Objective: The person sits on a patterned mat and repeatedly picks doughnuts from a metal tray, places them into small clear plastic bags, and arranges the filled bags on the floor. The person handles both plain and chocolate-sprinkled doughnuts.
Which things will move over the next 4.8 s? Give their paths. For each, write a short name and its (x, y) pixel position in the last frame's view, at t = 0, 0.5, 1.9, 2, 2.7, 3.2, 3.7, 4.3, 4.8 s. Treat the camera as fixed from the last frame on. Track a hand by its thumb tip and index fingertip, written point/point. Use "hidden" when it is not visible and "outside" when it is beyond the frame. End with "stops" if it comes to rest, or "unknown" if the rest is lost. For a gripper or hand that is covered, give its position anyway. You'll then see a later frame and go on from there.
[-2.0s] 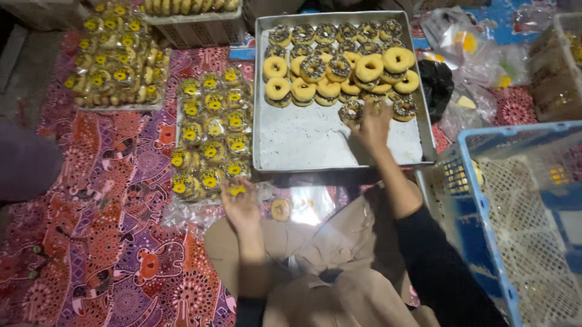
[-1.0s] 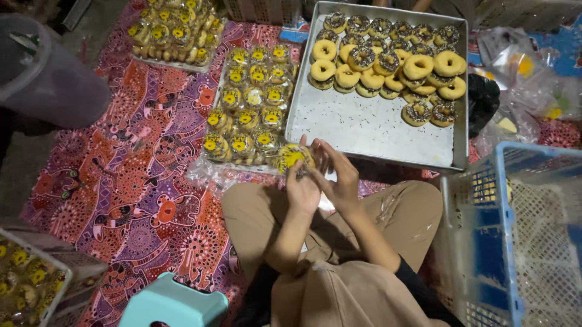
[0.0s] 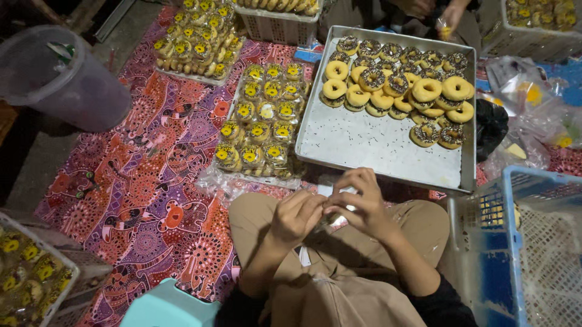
chocolate-sprinkled doughnut: (326, 218) (290, 208) (285, 218) (282, 219) (577, 200) (535, 213) stops
clear bag with yellow logo: (327, 216) (291, 202) (285, 218) (282, 219) (575, 201) (535, 212) stops
bagged doughnut: hidden hidden (284, 206) (281, 202) outside (559, 211) stops
clear bag with yellow logo: hidden hidden hidden hidden hidden hidden (337, 194) (336, 198) (299, 161)
left hand: (324, 206)/(323, 200) (279, 173)/(275, 171) (275, 216)/(270, 205) (267, 217)/(271, 199) (319, 187)/(331, 182) (295, 190)/(308, 190) (265, 215)/(270, 210) (335, 202)/(331, 192) (290, 148)/(296, 146)
right hand: (332, 213)/(334, 203) (320, 203)/(315, 177) (277, 226)/(287, 197) (274, 231)/(284, 190) (533, 204)/(580, 199) (564, 179)/outside (327, 191)/(331, 177) (334, 216)/(330, 211) (382, 159)/(385, 150)

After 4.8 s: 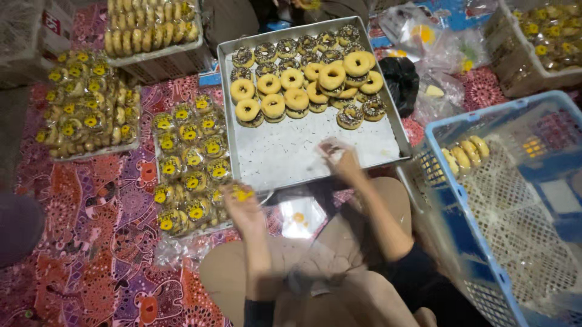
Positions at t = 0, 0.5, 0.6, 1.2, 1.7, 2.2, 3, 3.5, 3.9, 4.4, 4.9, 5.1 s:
tray of bagged doughnuts: (193, 165) (193, 165) (193, 165) (193, 165) (193, 165) (193, 165) (193, 165) (193, 165) (193, 165) (194, 166) (190, 150) (183, 148)
chocolate-sprinkled doughnut: (350, 117) (309, 148) (293, 181) (248, 194) (308, 251) (289, 224) (273, 251) (254, 252) (282, 251) (322, 220) stops
clear bag with yellow logo: (241, 194) (227, 183) (234, 183) (246, 197) (303, 247) (289, 226) (274, 253) (253, 253) (281, 252) (319, 220) stops
left hand: (225, 187)/(231, 180) (209, 186)/(217, 176) (220, 187)/(224, 176) (248, 199)/(244, 172) (281, 213)/(281, 204) (279, 238)/(276, 232) (271, 264)/(267, 261) (244, 264)/(241, 263) (270, 272)/(262, 269) (242, 210)/(217, 221) (192, 204)/(203, 205) (202, 209)/(202, 213)
right hand: (317, 156)/(317, 145) (312, 158)/(325, 130) (298, 194)/(312, 156) (278, 208)/(283, 173) (302, 223)/(280, 191) (299, 218)/(305, 218) (302, 237)/(293, 235) (269, 251)/(270, 254) (283, 255)/(282, 243) (321, 219)/(321, 213) stops

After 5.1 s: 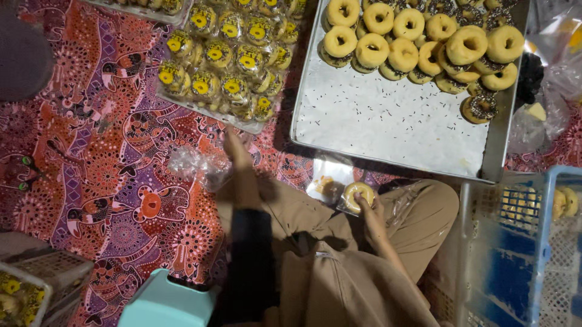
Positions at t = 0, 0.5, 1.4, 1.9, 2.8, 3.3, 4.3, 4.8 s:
tray of bagged doughnuts: (233, 47) (237, 47) (239, 35) stops
chocolate-sprinkled doughnut: (358, 196) (368, 203) (292, 155) (302, 145) stops
clear bag with yellow logo: (356, 197) (366, 204) (292, 155) (302, 145) stops
chocolate-sprinkled doughnut: (479, 108) (479, 108) (479, 108) (479, 108) (479, 108) (489, 74) (331, 163) (369, 245)
clear bag with yellow logo: hidden hidden hidden (327, 182) (351, 136) (282, 137) (322, 155) (364, 228)
left hand: (228, 127)/(225, 129) (275, 120)/(266, 116) (258, 207)/(243, 199) (324, 198)/(320, 180) (331, 113)/(337, 108) (264, 126)/(276, 116) (315, 152)/(323, 122) (359, 187)/(360, 179)
right hand: (357, 196)/(358, 188) (361, 203)/(363, 196) (292, 151)/(299, 152) (341, 172)/(344, 170) (364, 171)/(361, 146) (466, 81)/(528, 51) (350, 179)/(383, 151) (384, 206)/(389, 170)

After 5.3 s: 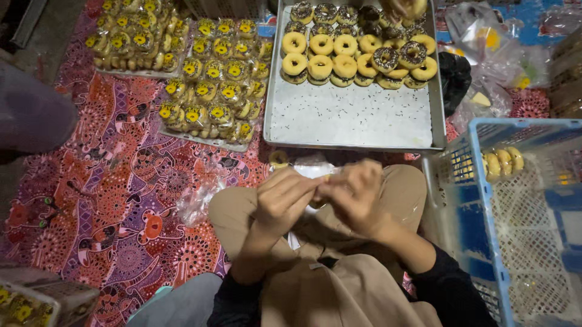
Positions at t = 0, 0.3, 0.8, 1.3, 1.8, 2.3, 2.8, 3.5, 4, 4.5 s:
chocolate-sprinkled doughnut: (320, 189) (273, 201) (268, 219) (263, 177) hidden hidden hidden hidden (275, 160) (275, 160)
clear bag with yellow logo: (320, 189) (279, 194) (268, 218) (263, 176) hidden hidden hidden hidden (275, 160) (275, 160)
chocolate-sprinkled doughnut: (385, 59) (385, 59) (385, 59) (385, 59) (385, 59) (371, 52) (293, 140) (295, 162) (301, 166) (310, 171)
clear bag with yellow logo: hidden hidden hidden (309, 199) (357, 162) (249, 159) (264, 139) (293, 163) (310, 181) (313, 175)
left hand: (316, 186)/(318, 176) (267, 166)/(269, 162) (256, 216)/(254, 223) (265, 173)/(260, 173) (343, 192)/(341, 176) (234, 156)/(237, 148) (249, 134)/(255, 121) (288, 162)/(280, 139) (307, 183)/(303, 180) (304, 183)/(303, 175)
right hand: (332, 189)/(326, 182) (338, 191)/(328, 175) (292, 221)/(294, 225) (311, 198)/(311, 196) (334, 191)/(341, 168) (363, 64)/(395, 49) (296, 162)/(323, 121) (318, 163)/(344, 139) (322, 177)/(312, 169) (315, 200)/(312, 189)

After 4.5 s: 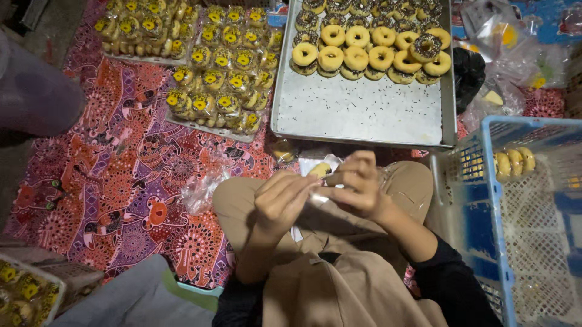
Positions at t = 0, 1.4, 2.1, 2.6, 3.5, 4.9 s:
chocolate-sprinkled doughnut: (284, 148) (282, 172) (247, 199) outside hidden (581, 150)
clear bag with yellow logo: (284, 148) (282, 172) (247, 199) outside hidden (581, 150)
chocolate-sprinkled doughnut: (284, 156) (282, 174) (251, 207) outside hidden (566, 152)
clear bag with yellow logo: (284, 156) (282, 174) (251, 207) outside hidden (566, 152)
chocolate-sprinkled doughnut: (320, 173) hidden (257, 217) outside hidden (552, 155)
clear bag with yellow logo: (322, 174) hidden (257, 217) outside hidden (552, 155)
left hand: (312, 183)/(312, 175) (275, 165)/(266, 167) (234, 208)/(240, 186) (364, 195)/(373, 158) (265, 190)/(274, 183) (300, 102)/(305, 103)
right hand: (322, 201)/(320, 189) (281, 160)/(288, 159) (255, 226)/(241, 189) outside (456, 176)/(458, 175) (410, 59)/(440, 46)

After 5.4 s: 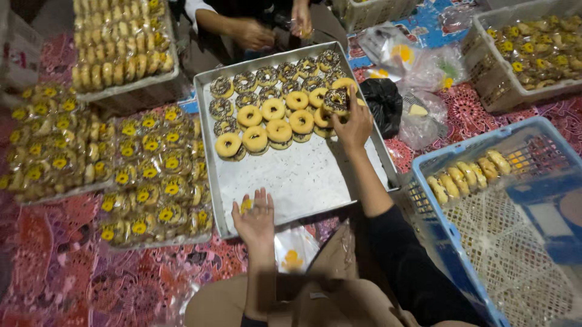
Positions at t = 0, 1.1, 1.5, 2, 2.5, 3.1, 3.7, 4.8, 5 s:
chocolate-sprinkled doughnut: (336, 101) (289, 258) (333, 295) (292, 272) (244, 273) (239, 251) stops
clear bag with yellow logo: (248, 206) (279, 259) (334, 294) (297, 272) (244, 273) (238, 251) stops
chocolate-sprinkled doughnut: (255, 139) (255, 139) (255, 139) (255, 139) (255, 139) (255, 139) (255, 139) (262, 244) (246, 243)
clear bag with yellow logo: hidden hidden hidden hidden hidden (281, 246) (281, 241) (231, 229) (242, 237)
left hand: (233, 203)/(247, 197) (279, 251)/(274, 222) (312, 262)/(306, 257) (291, 284)/(290, 280) (228, 277)/(227, 281) (241, 251)/(226, 243) (281, 244)/(285, 242) (216, 231)/(221, 212) (225, 241)/(223, 216)
right hand: (333, 114)/(354, 83) (310, 267)/(325, 239) (337, 258)/(337, 223) (327, 234)/(333, 226) (260, 265)/(258, 267) (281, 245)/(277, 236) (288, 256)/(278, 249) (266, 256)/(285, 210) (265, 259)/(269, 217)

